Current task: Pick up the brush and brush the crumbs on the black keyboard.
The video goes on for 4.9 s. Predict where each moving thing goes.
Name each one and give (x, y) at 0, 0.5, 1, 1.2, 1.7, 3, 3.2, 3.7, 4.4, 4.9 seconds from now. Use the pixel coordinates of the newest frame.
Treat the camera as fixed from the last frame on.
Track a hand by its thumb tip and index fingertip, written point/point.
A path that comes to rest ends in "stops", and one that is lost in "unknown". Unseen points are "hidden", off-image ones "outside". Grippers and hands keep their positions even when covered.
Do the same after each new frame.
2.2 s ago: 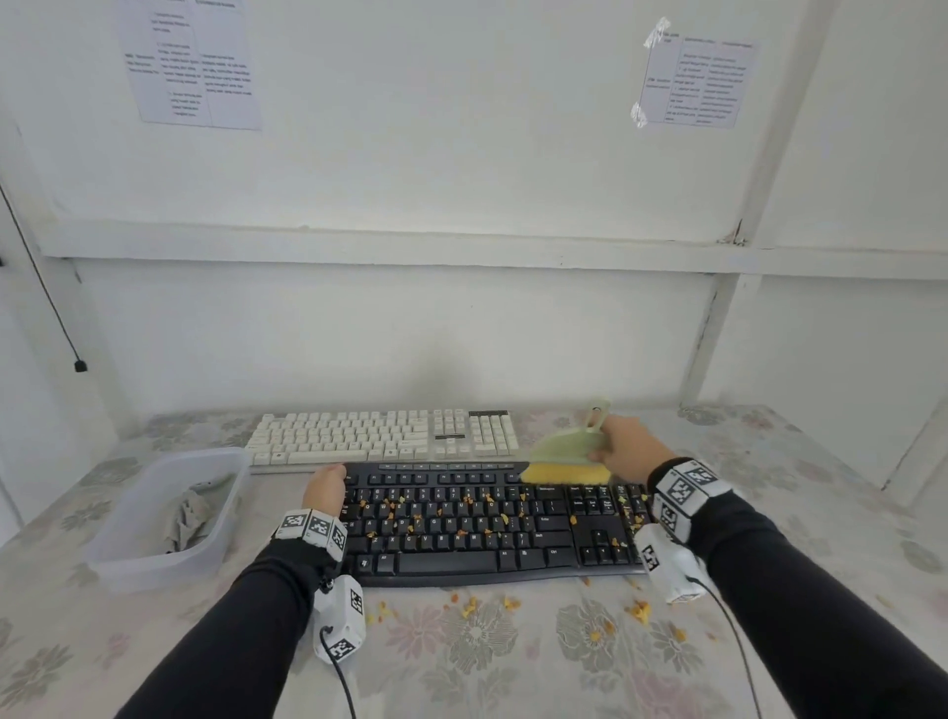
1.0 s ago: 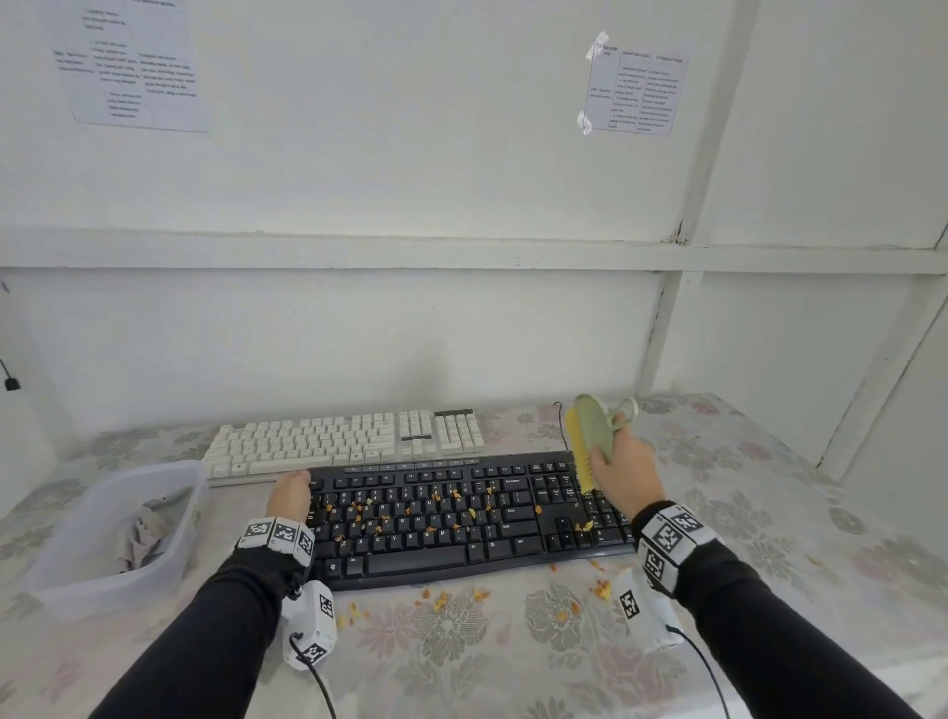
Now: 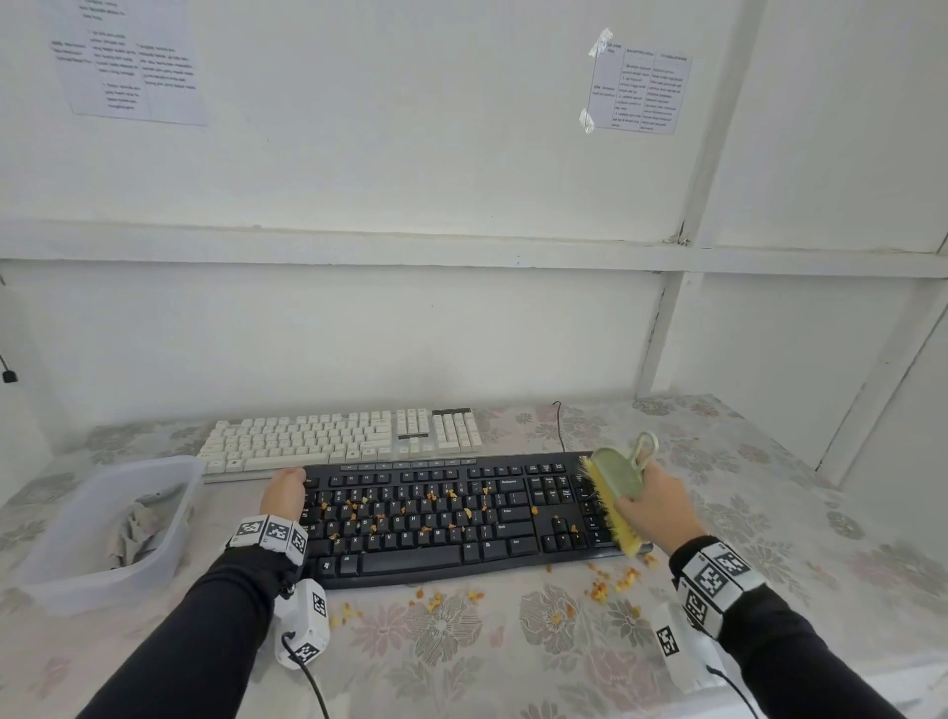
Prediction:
green hand brush with yellow bristles: (616, 489) (620, 467) (635, 439) (636, 472) (639, 441) (645, 509) (640, 460) (630, 509) (600, 505) (566, 456)
right hand: (620, 497)/(626, 482) (628, 477)/(633, 473) (636, 445)/(648, 437) (644, 478)/(648, 459) (645, 450)/(654, 461) (650, 512)/(666, 516) (649, 464)/(661, 483) (640, 512)/(652, 518) (612, 506)/(623, 518) (571, 461)/(585, 470)

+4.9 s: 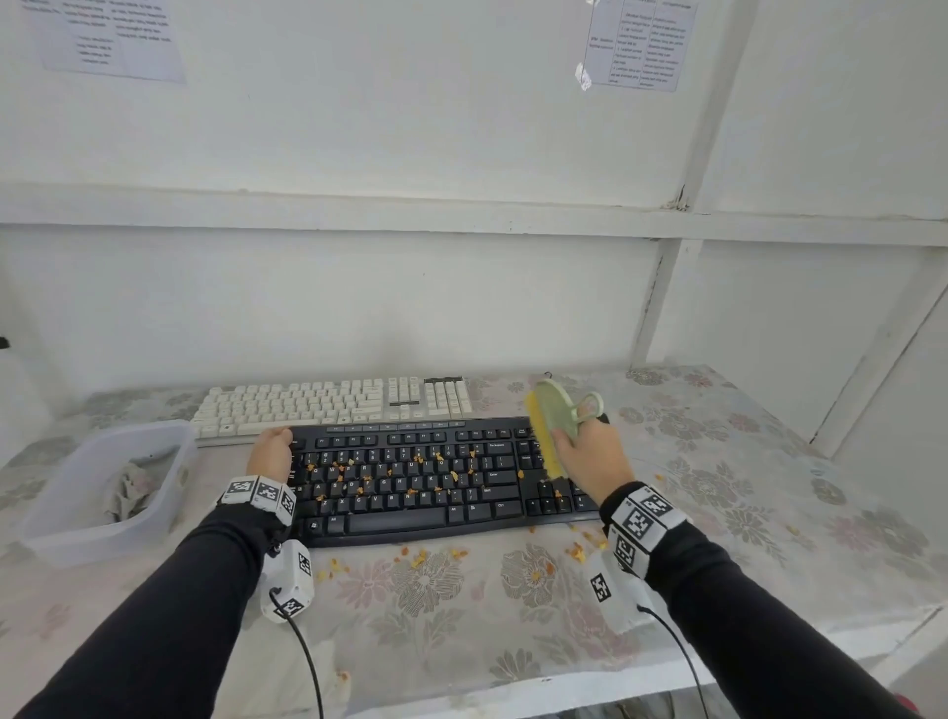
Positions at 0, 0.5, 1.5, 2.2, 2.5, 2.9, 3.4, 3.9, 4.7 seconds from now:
green hand brush with yellow bristles: (551, 421) (564, 448) (521, 423) (535, 449) (524, 425) (539, 473) (518, 439) (536, 477) (555, 462)
right hand: (555, 426)/(570, 435) (573, 449)/(585, 465) (526, 426)/(537, 432) (547, 446)/(550, 456) (529, 429)/(538, 438) (548, 464)/(555, 467) (522, 444)/(532, 438) (545, 466)/(550, 466) (562, 441)/(566, 448)

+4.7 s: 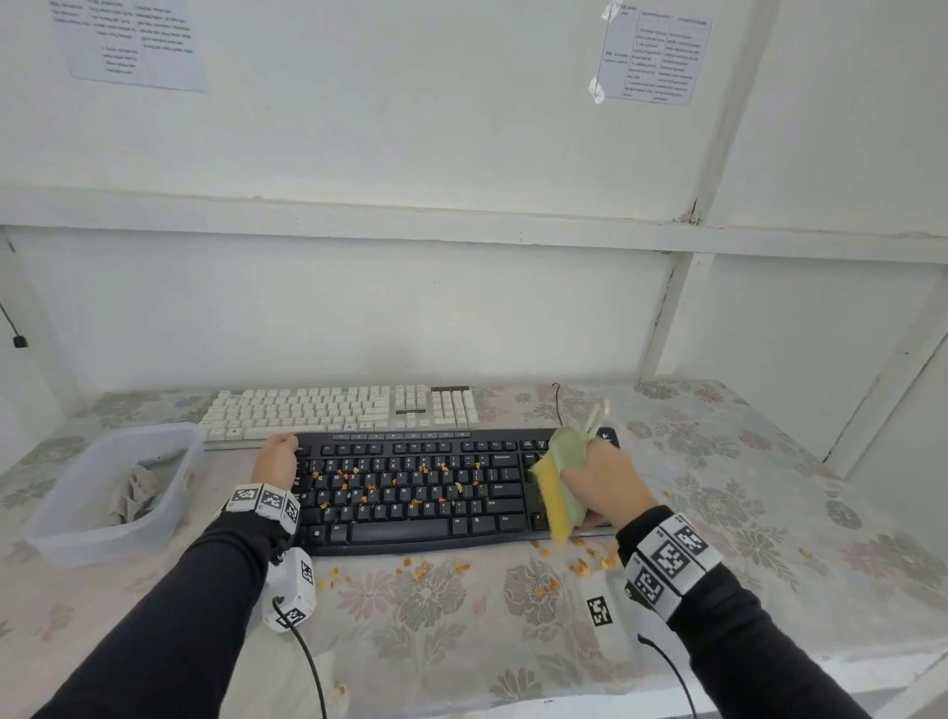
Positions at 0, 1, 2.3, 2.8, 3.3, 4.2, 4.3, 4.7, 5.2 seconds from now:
green hand brush with yellow bristles: (561, 476) (580, 433) (601, 423) (612, 489) (623, 489) (636, 475) (634, 429) (644, 490) (539, 436)
right hand: (569, 455)/(573, 462) (584, 439)/(594, 454) (601, 429)/(610, 446) (620, 479)/(628, 480) (629, 490)/(632, 492) (642, 469)/(652, 474) (643, 440)/(651, 452) (648, 494)/(653, 492) (543, 442)/(553, 449)

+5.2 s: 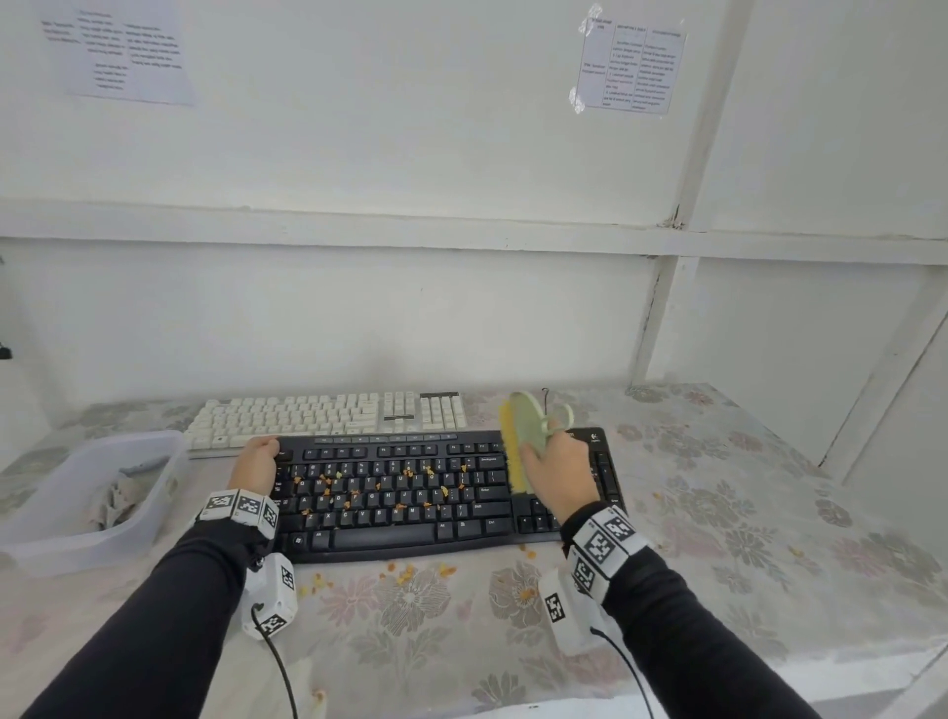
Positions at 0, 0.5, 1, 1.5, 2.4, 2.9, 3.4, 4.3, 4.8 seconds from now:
green hand brush with yellow bristles: (523, 436) (542, 465) (543, 491) (551, 455) (550, 497) (560, 469) (574, 437) (591, 469) (598, 432)
right hand: (527, 442)/(538, 450) (550, 455)/(556, 462) (551, 494)/(555, 493) (557, 462)/(563, 466) (561, 501)/(564, 505) (568, 475)/(573, 475) (580, 445)/(591, 452) (601, 473)/(606, 478) (602, 439)/(614, 443)

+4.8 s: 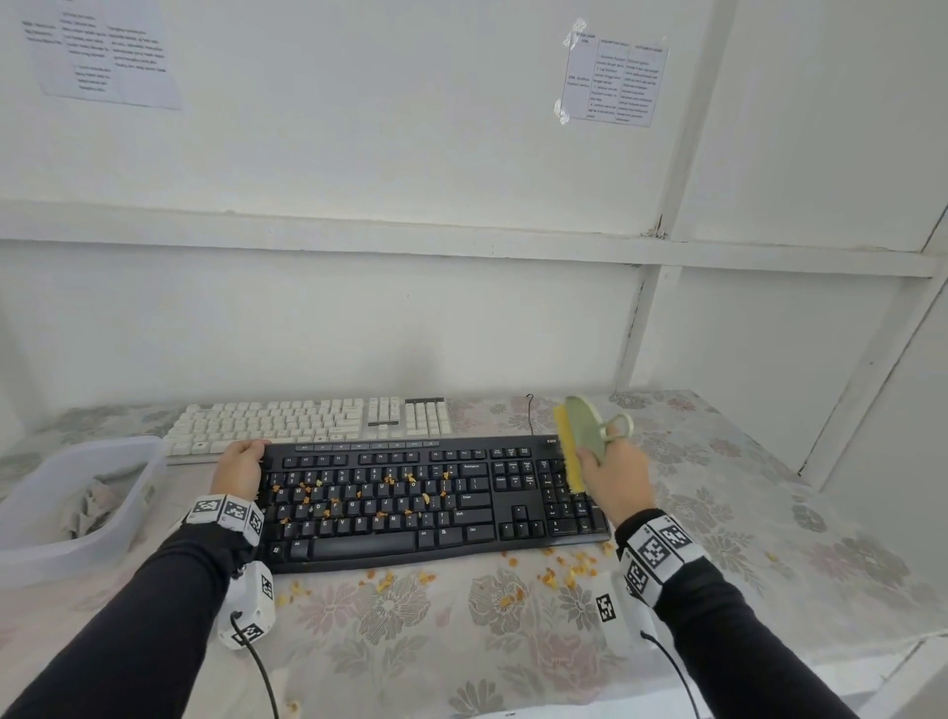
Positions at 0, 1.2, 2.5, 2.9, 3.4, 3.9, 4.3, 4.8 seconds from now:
green hand brush with yellow bristles: (579, 439) (609, 503) (458, 476) (465, 450) (461, 497) (432, 467) (434, 454) (416, 497)
right hand: (583, 446)/(595, 450) (613, 488)/(621, 493) (466, 478)/(466, 476) (474, 453)/(478, 463) (468, 498)/(468, 492) (435, 471)/(446, 465) (437, 458)/(448, 454) (425, 495)/(428, 486)

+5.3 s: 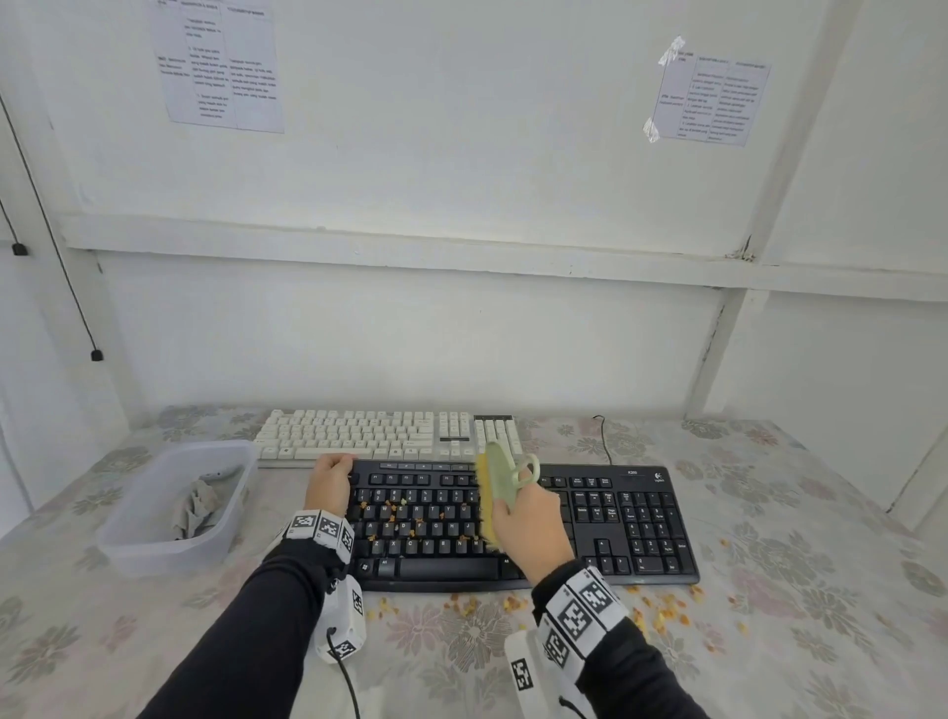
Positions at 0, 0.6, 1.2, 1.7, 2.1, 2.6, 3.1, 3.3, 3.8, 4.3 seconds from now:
green hand brush with yellow bristles: (496, 486) (476, 472) (479, 469) (467, 532) (425, 480) (427, 470) (419, 540) (429, 482) (416, 548) (398, 522)
right hand: (500, 493)/(508, 494) (480, 477)/(491, 483) (483, 475)/(493, 474) (478, 525)/(477, 522) (428, 488)/(442, 481) (428, 477)/(438, 479) (429, 540)/(425, 538) (431, 485)/(438, 494) (429, 537)/(428, 544) (403, 524)/(408, 514)

